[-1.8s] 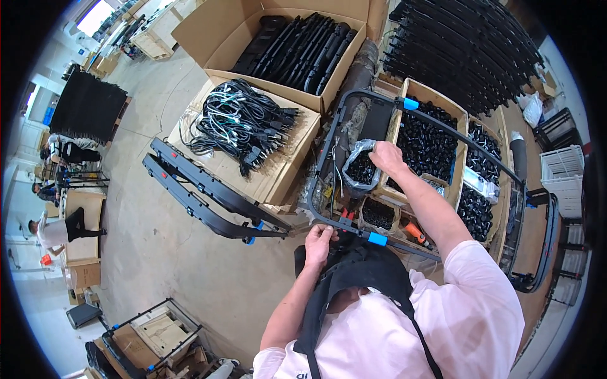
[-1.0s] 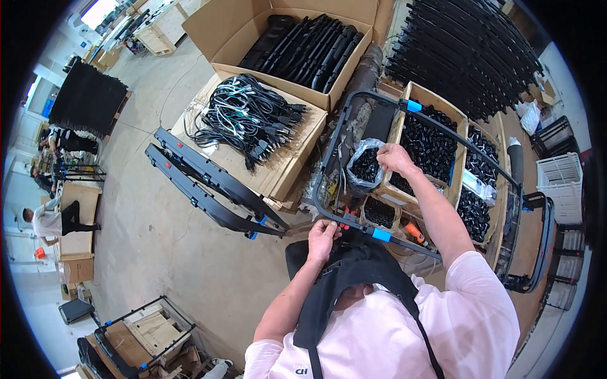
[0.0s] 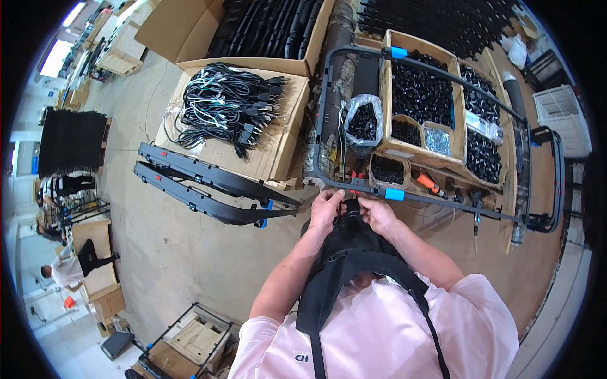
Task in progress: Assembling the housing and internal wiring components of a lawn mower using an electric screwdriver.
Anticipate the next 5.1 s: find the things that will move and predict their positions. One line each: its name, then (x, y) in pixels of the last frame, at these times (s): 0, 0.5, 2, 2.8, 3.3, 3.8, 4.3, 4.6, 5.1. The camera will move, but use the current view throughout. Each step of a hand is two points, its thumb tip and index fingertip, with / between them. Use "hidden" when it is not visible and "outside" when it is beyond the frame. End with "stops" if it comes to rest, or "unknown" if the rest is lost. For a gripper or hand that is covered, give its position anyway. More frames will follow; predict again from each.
red-handled pliers: (357, 176) (357, 176) (357, 176) (357, 176) (364, 180) (366, 220) (354, 224) stops
small black cord clip: (359, 199) (344, 196) (333, 198) (338, 202) (339, 208) (345, 208) stops
left hand: (342, 191)/(341, 194) (340, 192)/(342, 195) (335, 202)/(337, 206) (334, 204)/(338, 205) (343, 211)/(346, 214) (344, 211)/(350, 211) (341, 208)/(346, 211) (342, 207)/(346, 211) (340, 205)/(344, 202)
right hand: (359, 200)/(357, 199) (346, 194)/(339, 193) (340, 199)/(334, 195) (354, 219)/(351, 206) (352, 180)/(365, 179) (360, 229)/(364, 230) (359, 237)/(363, 213) (362, 240)/(363, 210) (363, 247)/(364, 210)

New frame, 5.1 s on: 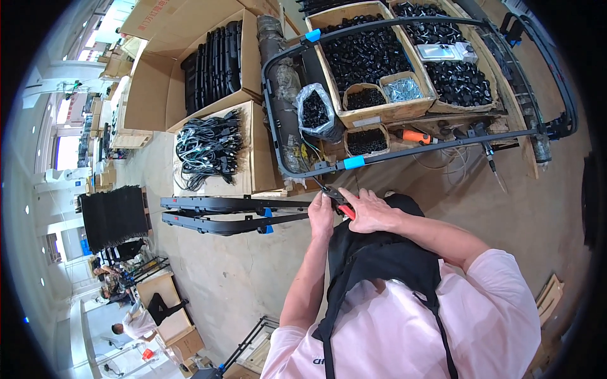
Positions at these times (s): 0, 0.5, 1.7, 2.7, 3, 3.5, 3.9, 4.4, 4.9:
red-handled pliers: (342, 206) (332, 204) (322, 197) (329, 197) (325, 195) (344, 172) (339, 159) (339, 165) (339, 165)
black power cord: (319, 184) (308, 171) (316, 170) (319, 175) (317, 177) (304, 146) (309, 140) (311, 153) (311, 153)
left hand: (326, 192)/(331, 188) (300, 176)/(303, 176) (316, 145)/(312, 151) (315, 145)/(311, 151) (313, 145)/(310, 152) (310, 149)/(306, 157) (308, 147)/(303, 146) (206, 95)/(206, 94) (198, 98)/(194, 102)
right hand: (356, 224)/(346, 189) (343, 223)/(336, 188) (323, 211)/(322, 183) (332, 206)/(335, 205) (342, 213)/(343, 203) (343, 183)/(349, 185) (339, 174)/(338, 175) (387, 189)/(388, 191) (441, 228)/(441, 230)

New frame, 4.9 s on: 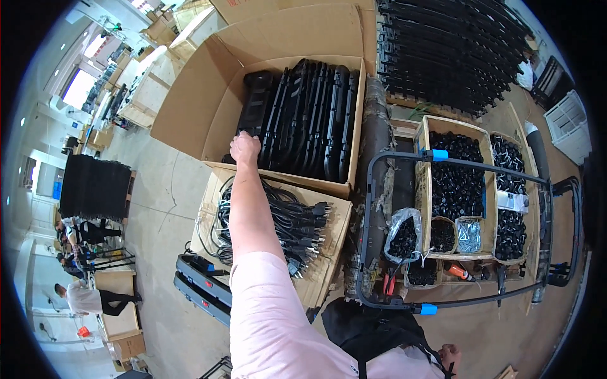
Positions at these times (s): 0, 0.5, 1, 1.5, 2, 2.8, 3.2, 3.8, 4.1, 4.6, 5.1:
black vented housing cover: (253, 106) (246, 118) (263, 93) (378, 235) (377, 232) (379, 225) stops
orange power screwdriver: (459, 272) (459, 272) (459, 272) (459, 272) (459, 272) (459, 272) (459, 272) (457, 273) (461, 273) (465, 312) (510, 317)
black power cord: (378, 281) (378, 281) (378, 281) hidden hidden (402, 265) (391, 255) (391, 255) (391, 255) (391, 255) hidden
handful of black screws: hidden hidden hidden hidden hidden hidden hidden (407, 271) (410, 271) (417, 276) (437, 269)
left hand: (254, 138)/(245, 138) (268, 125)/(260, 128) (244, 108)/(241, 108) (355, 255)/(351, 247) (358, 281)/(346, 267) (408, 278)/(406, 273) (404, 277)/(417, 273) (405, 274)/(407, 268) (417, 267)/(412, 272) (421, 270)/(419, 275) (444, 263)/(440, 272)
right hand: (446, 346)/(444, 346) (459, 334)/(457, 334) (459, 278)/(457, 274) (388, 259)/(385, 254) (386, 253)/(384, 251) (449, 260)/(443, 257) (451, 319)/(445, 320) (442, 262)/(437, 265) (452, 264)/(447, 268) (458, 304)/(457, 297) (493, 315)/(504, 299)

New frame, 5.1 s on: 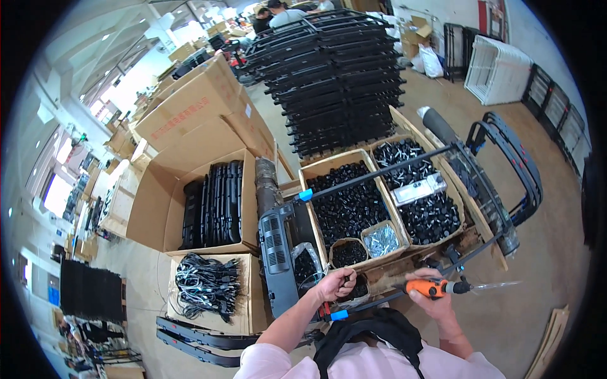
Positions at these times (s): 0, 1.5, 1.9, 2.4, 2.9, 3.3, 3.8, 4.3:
orange power screwdriver: (429, 287) (360, 256) (328, 258) (296, 257) (273, 256) (265, 256) (258, 260) (274, 261)
handful of black screws: (345, 280) (328, 283) (310, 282) (295, 282) (289, 279) (300, 290) (302, 288) (298, 292)
left hand: (351, 272)/(349, 281) (317, 274)/(326, 273) (299, 271)/(306, 269) (286, 270)/(292, 267) (277, 272)/(286, 267) (291, 281)/(301, 280) (294, 280)/(302, 274) (288, 281)/(295, 277)
right hand: (411, 294)/(417, 274) (349, 269)/(342, 247) (320, 270)/(317, 249) (290, 269)/(288, 248) (268, 268)/(264, 248) (262, 267)/(258, 251) (259, 270)/(253, 260) (270, 275)/(264, 255)

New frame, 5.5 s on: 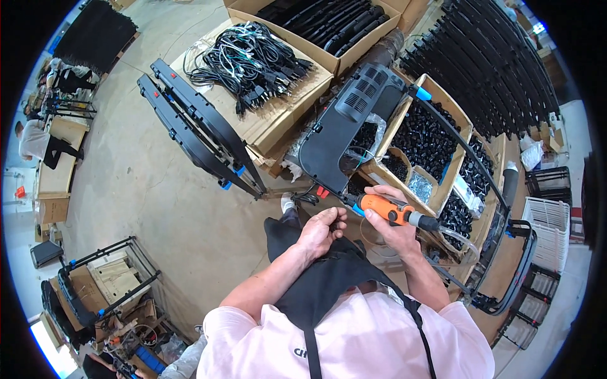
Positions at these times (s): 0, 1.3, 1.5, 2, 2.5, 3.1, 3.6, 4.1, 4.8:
orange power screwdriver: (389, 209) (380, 201) (377, 200) (367, 194) (339, 179) (338, 175) (364, 164) (349, 137) (334, 138)
handful of black screws: (335, 225) (331, 211) (332, 206) (328, 199) (329, 208) (319, 204) (319, 180) (327, 178) (315, 181)
left hand: (333, 209)/(343, 212) (328, 191)/(336, 196) (326, 185)/(335, 189) (322, 180)/(332, 183) (328, 189)/(335, 193) (314, 182)/(323, 189) (314, 160)/(324, 165) (324, 159)/(335, 165) (321, 161)/(326, 168)
right hand: (369, 213)/(377, 189) (356, 208)/(358, 184) (357, 208)/(360, 183) (346, 199)/(348, 174) (326, 186)/(324, 166) (325, 186)/(323, 162) (341, 174)/(348, 145) (329, 145)/(336, 120) (315, 145)/(317, 128)

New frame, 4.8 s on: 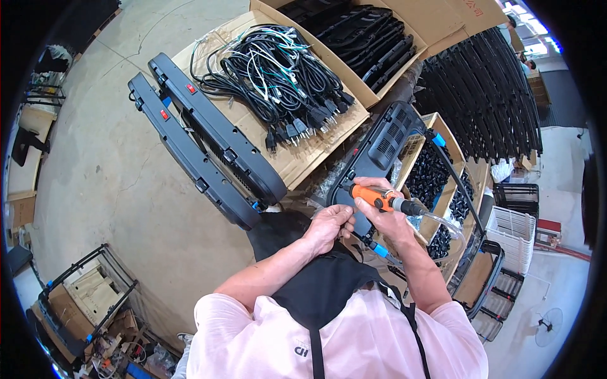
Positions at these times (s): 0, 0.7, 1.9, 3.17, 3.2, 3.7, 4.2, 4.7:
orange power screwdriver: (377, 198) (433, 199) (458, 131) (464, 133) (464, 132) (464, 131) (449, 113) (442, 108)
handful of black screws: (342, 226) (368, 190) (415, 177) (409, 137) (409, 137) (412, 137) (416, 145) (408, 143)
left hand: (349, 207)/(353, 213) (368, 169)/(376, 175) (418, 164)/(422, 169) (406, 121)/(412, 126) (406, 121)/(412, 126) (408, 120)/(414, 124) (416, 131)/(422, 135) (408, 128)/(413, 131)
right hand: (358, 201)/(361, 183) (414, 200)/(425, 178) (447, 128)/(449, 119) (453, 131)/(455, 118) (452, 131)/(454, 118) (452, 128)/(454, 115) (437, 112)/(441, 100) (430, 111)/(431, 103)

